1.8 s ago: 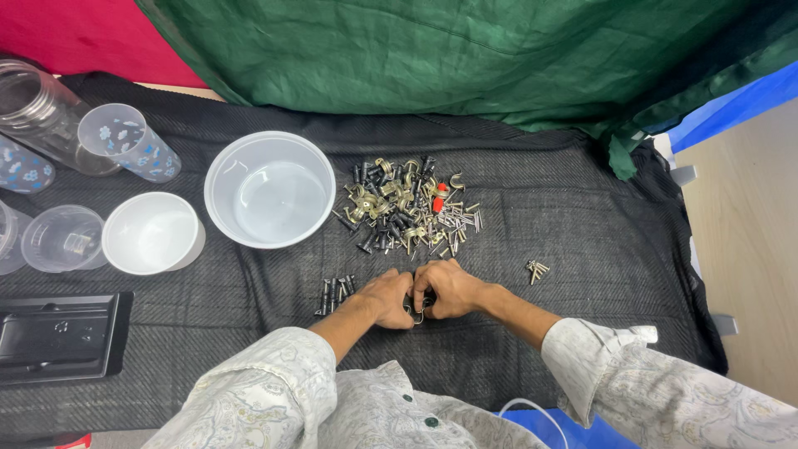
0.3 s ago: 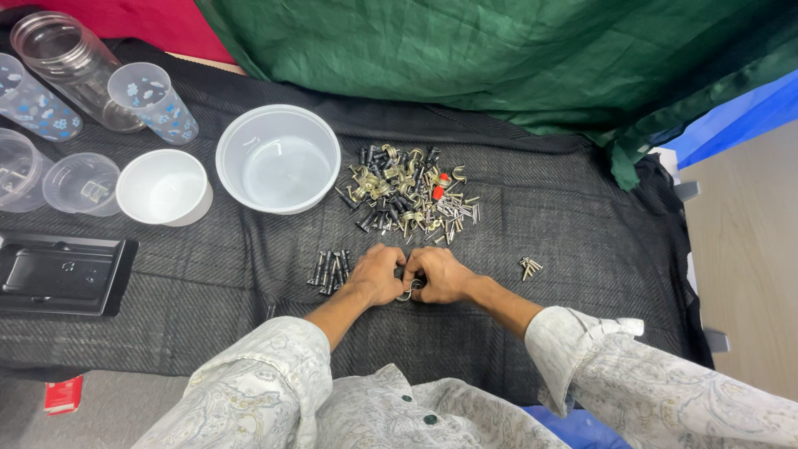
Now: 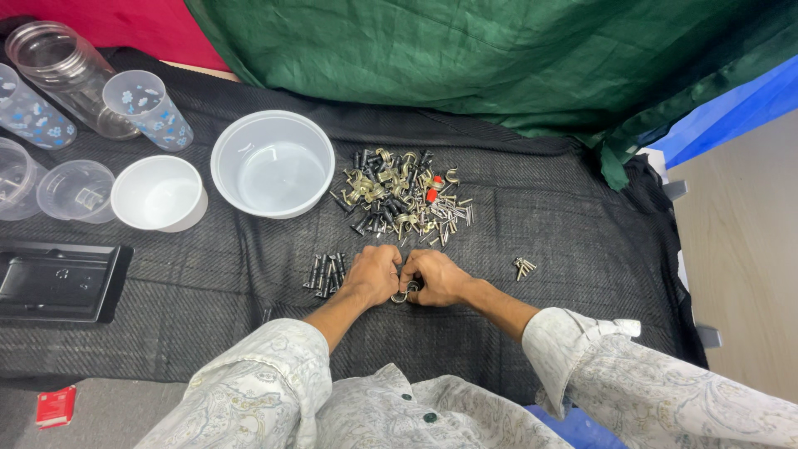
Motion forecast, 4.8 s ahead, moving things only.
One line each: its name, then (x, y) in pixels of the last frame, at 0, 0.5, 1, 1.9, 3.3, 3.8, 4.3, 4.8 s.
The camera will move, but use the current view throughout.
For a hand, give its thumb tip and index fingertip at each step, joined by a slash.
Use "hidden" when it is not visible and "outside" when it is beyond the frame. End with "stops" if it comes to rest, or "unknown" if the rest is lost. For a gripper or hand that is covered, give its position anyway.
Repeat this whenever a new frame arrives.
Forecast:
left hand: (397, 276)/(398, 265) (405, 275)/(395, 269) (400, 265)/(397, 262) (399, 253)/(396, 255) (409, 295)/(403, 278) (411, 316)/(401, 284) (411, 319)/(401, 286) (408, 322)/(401, 285)
right hand: (412, 297)/(407, 288) (411, 301)/(409, 284) (409, 300)/(407, 282) (402, 289)/(413, 278) (415, 279)/(411, 278) stops

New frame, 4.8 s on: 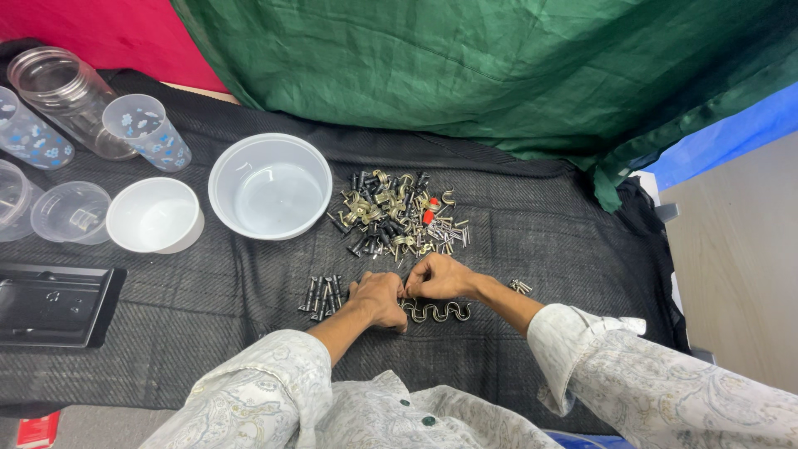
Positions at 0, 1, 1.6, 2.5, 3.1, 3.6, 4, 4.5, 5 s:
left hand: (404, 333)/(397, 297) (405, 330)/(397, 299) (405, 327)/(397, 300) (407, 322)/(395, 305) (394, 253)/(392, 242) (383, 249)/(390, 226) (376, 222)/(377, 203) (360, 222)/(374, 202) (371, 233)/(375, 220)
right hand: (414, 293)/(411, 294) (408, 292)/(413, 294) (413, 289)/(412, 291) (413, 284)/(411, 290) (411, 235)/(414, 235) (415, 234)/(411, 217) (406, 230)/(398, 195) (414, 210)/(408, 193) (414, 214)/(409, 203)

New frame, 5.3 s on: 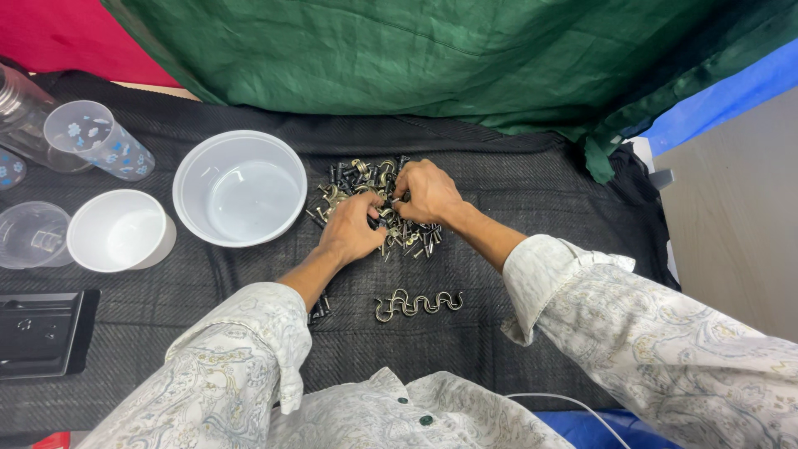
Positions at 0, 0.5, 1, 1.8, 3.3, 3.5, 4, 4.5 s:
black bolt: hidden hidden hidden (332, 270) (333, 278) (347, 268) (333, 286) (331, 279)
left hand: (382, 229)/(379, 203) (384, 232)/(379, 199) (378, 216)/(370, 203) (334, 280)/(329, 271) (326, 276)/(325, 276) (336, 261)/(341, 264) (326, 276)/(325, 266) (331, 288)/(329, 264)
right hand: (400, 206)/(401, 198) (401, 210)/(405, 207) (375, 194)/(383, 203) (347, 260)/(356, 272) (350, 275)/(352, 278) (361, 263)/(361, 273) (343, 300)/(349, 298) (340, 298)/(347, 294)

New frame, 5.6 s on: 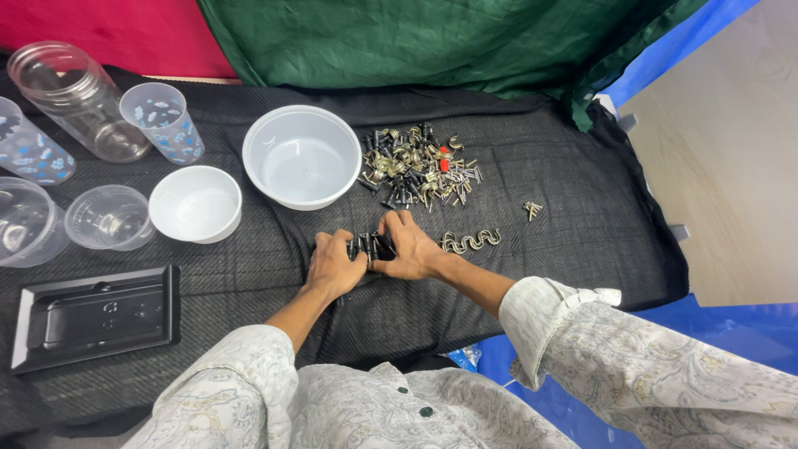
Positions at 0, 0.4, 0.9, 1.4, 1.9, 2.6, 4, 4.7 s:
black bolt: (369, 246) (374, 245) (384, 238) hidden hidden hidden hidden hidden
left hand: (364, 257)/(347, 236) (369, 255)/(353, 235) (375, 245)/(370, 228) (388, 231)/(391, 210) (397, 219)/(404, 181) (395, 220)/(400, 175) (397, 216)/(400, 186) (405, 226)/(403, 183)
right hand: (375, 268)/(382, 230) (377, 268)/(383, 234) (380, 257)/(384, 225) (400, 228)/(402, 210) (410, 210)/(408, 184) (408, 214)/(404, 192) (421, 203)/(411, 189) (418, 205)/(412, 191)

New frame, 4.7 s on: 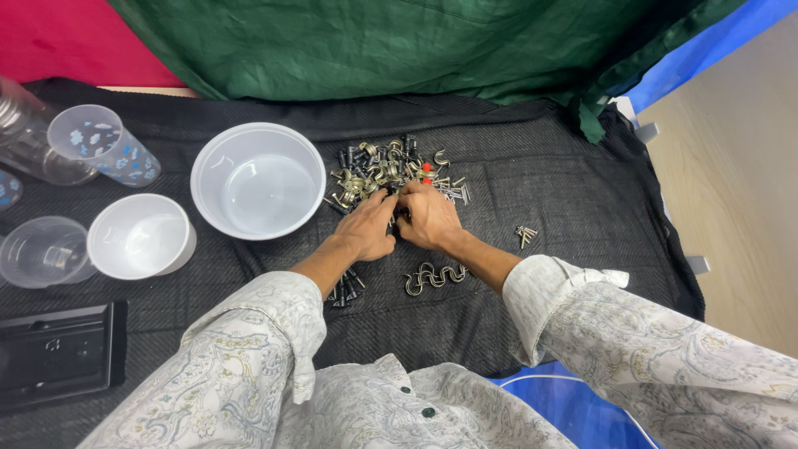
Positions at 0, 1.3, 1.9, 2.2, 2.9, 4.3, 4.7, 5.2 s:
curved metal hook: hidden (392, 209) (397, 205) (391, 208) (386, 231) (408, 259) stops
left hand: (390, 241)/(390, 197) (386, 215)/(381, 206) (393, 205)/(389, 206) (386, 211)/(388, 208) (388, 242)/(380, 227) (406, 269)/(395, 254) (408, 271)/(398, 258) (412, 284)/(399, 259)
right hand: (404, 220)/(399, 206) (394, 215)/(390, 207) (399, 210)/(403, 200) (396, 207)/(395, 207) (393, 224)/(393, 225) (418, 258)/(417, 254) (418, 261)/(416, 254) (420, 265)/(415, 255)

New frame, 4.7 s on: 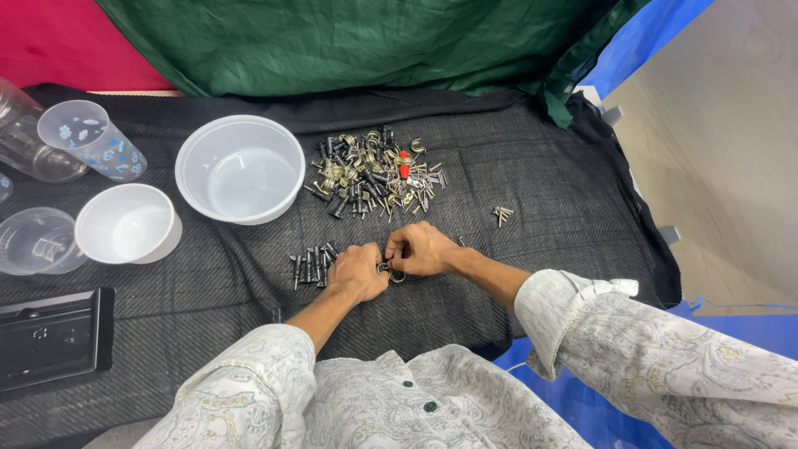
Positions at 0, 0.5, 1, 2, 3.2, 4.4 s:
curved metal hook: (384, 267) (385, 270) (386, 297) (387, 315) (383, 332) (383, 332)
black bolt: hidden hidden hidden hidden (361, 239) (331, 253)
left hand: (386, 275)/(375, 262) (391, 289)/(376, 263) (391, 317)/(382, 283) (392, 322)/(379, 303) (360, 285)/(348, 245) (326, 246)/(321, 240)
right hand: (396, 265)/(393, 257) (398, 269)/(392, 259) (400, 296)/(396, 287) (401, 318)/(398, 310) (361, 249)/(358, 233) (335, 265)/(335, 251)

